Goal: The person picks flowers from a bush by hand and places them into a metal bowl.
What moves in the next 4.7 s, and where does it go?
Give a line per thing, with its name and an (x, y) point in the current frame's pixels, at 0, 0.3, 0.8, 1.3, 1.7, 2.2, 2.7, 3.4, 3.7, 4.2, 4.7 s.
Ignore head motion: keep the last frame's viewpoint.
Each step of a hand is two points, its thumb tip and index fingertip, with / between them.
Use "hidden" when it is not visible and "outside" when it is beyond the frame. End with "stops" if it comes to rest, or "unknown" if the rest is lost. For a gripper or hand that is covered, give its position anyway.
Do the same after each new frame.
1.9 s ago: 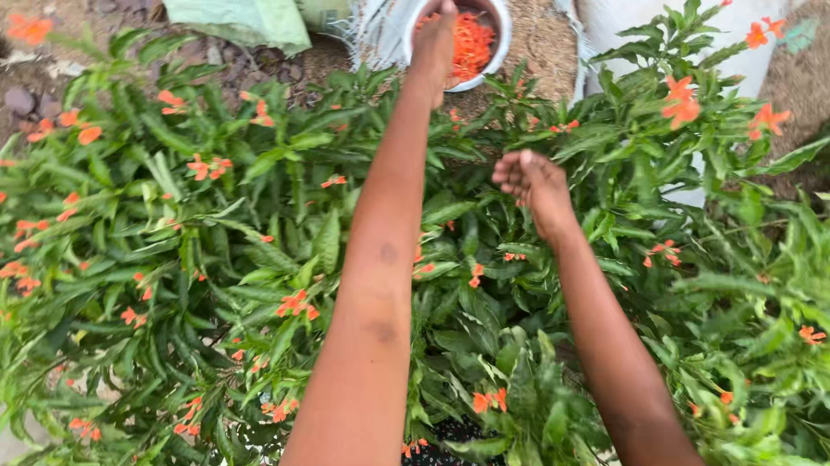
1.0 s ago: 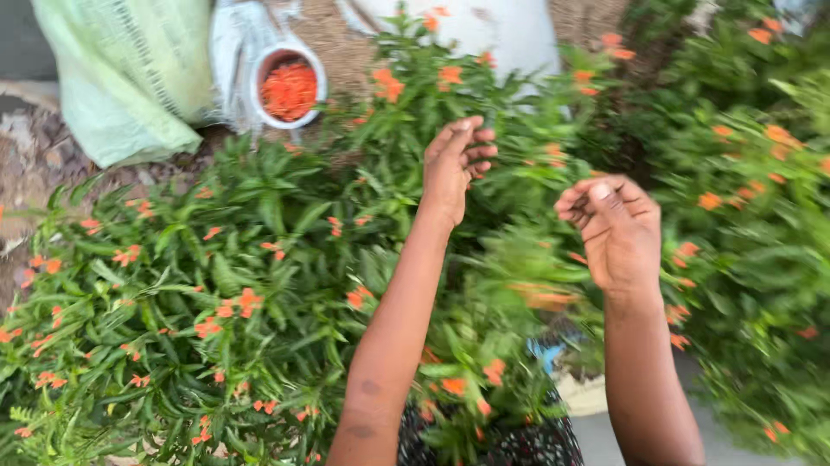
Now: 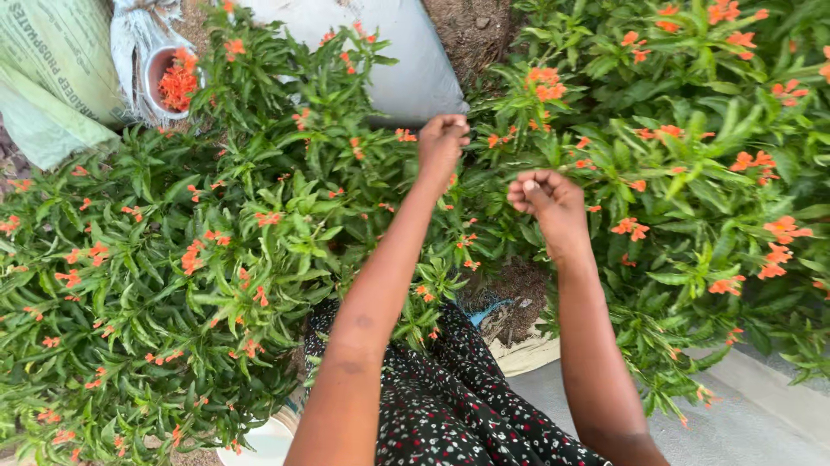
small bunch of orange flowers: (545, 84) (545, 84) (501, 157) (500, 197) (495, 212) (500, 228) (475, 225) (487, 184) (493, 165) (503, 133) (506, 143)
small bunch of orange flowers: hidden hidden hidden hidden hidden hidden hidden (497, 156) (495, 167) (487, 186) (488, 191)
left hand: (463, 123)/(464, 118) (511, 120)/(506, 65) (489, 159)/(493, 143) (493, 193)/(499, 178) (489, 212)/(498, 199) (490, 218)/(499, 207) (476, 218)/(482, 206) (473, 176)/(477, 180) (485, 167)/(485, 142) (487, 132)/(486, 107) (482, 132)/(486, 127)
right hand: (528, 182)/(521, 179) (528, 216)/(522, 211) (515, 171)/(520, 151) (507, 190)/(504, 186) (509, 198)/(508, 190) (510, 213)/(507, 211) (515, 146)/(512, 139) (494, 157)/(496, 152) (499, 169)/(497, 164) (495, 195)/(491, 187) (493, 196)/(493, 189)

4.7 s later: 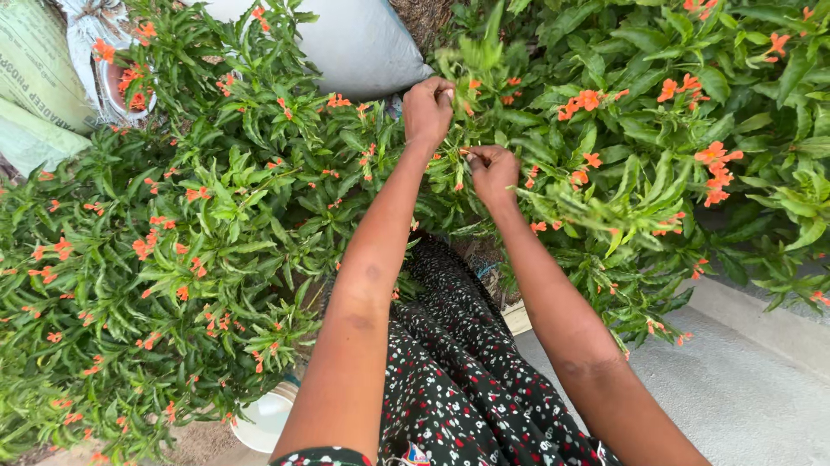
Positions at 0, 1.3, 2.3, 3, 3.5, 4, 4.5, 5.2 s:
small bunch of orange flowers: (449, 95) hidden (473, 88) (464, 122) (492, 125) (505, 187) (499, 188) (491, 189)
small bunch of orange flowers: (466, 153) (507, 162) (511, 177) (506, 176) (460, 207) (498, 186) (537, 165) (502, 186)
left hand: (448, 92)/(451, 85) (490, 100)/(507, 93) (473, 90)/(470, 87) (467, 105)/(468, 102) (502, 129)/(499, 127) (515, 201)/(513, 198) (481, 224)/(478, 223) (494, 186)/(491, 183)
right hand: (471, 157)/(470, 151) (509, 162)/(513, 158) (509, 177)/(512, 172) (505, 179)/(508, 174) (459, 209)/(458, 205) (538, 256)/(537, 240) (515, 161)/(527, 167) (505, 185)/(504, 179)

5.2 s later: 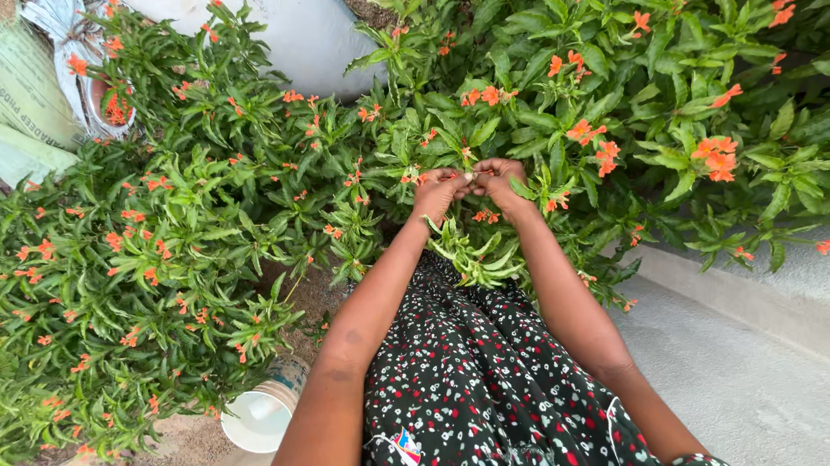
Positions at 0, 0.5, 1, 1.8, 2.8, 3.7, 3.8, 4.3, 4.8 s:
small bunch of orange flowers: (464, 179) (453, 173) (453, 174) (453, 179) (495, 26) hidden hidden hidden (590, 85)
small bunch of orange flowers: (475, 176) (476, 175) (497, 220) (485, 187) (516, 64) (536, 62) (546, 37) (641, 37) (679, 118)
left hand: (466, 175)/(464, 174) (458, 175)/(460, 172) (448, 172)/(451, 169) (451, 177)/(453, 173) (497, 25)/(506, 15) (483, 69)/(485, 62) (476, 67)/(479, 61) (464, 66)/(465, 58) (601, 89)/(600, 90)
right hand: (477, 174)/(475, 169) (482, 181)/(480, 176) (491, 224)/(494, 209) (496, 186)/(496, 181) (528, 68)/(529, 54) (544, 61)/(540, 56) (547, 47)/(543, 42) (625, 48)/(617, 44) (658, 112)/(655, 113)

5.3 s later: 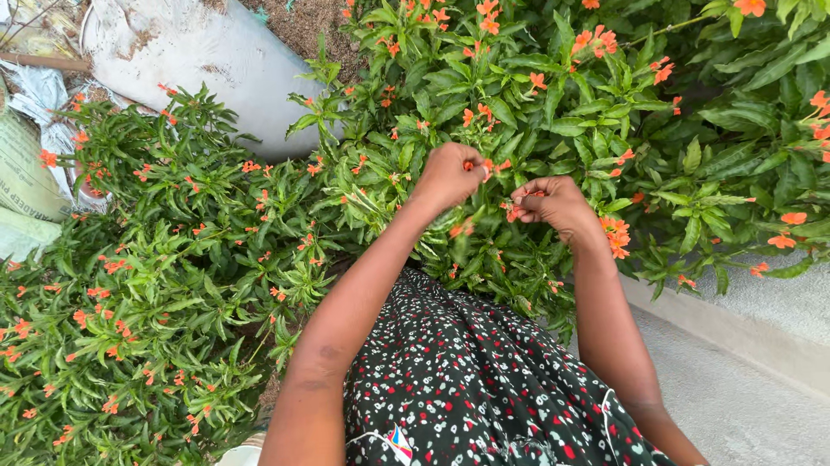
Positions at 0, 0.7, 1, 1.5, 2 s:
small bunch of orange flowers: (471, 166) (467, 145) (431, 106) (449, 134) (435, 136)
small bunch of orange flowers: (516, 208) (531, 174) (515, 155) (492, 122) (474, 131)
left hand: (485, 171)/(482, 169) (458, 147)/(467, 143) (445, 108)/(442, 107) (460, 135)/(460, 131) (450, 138)/(452, 134)
right hand: (519, 198)/(515, 196) (530, 181)/(523, 175) (515, 165)/(507, 159) (495, 127)/(483, 118) (464, 138)/(460, 133)

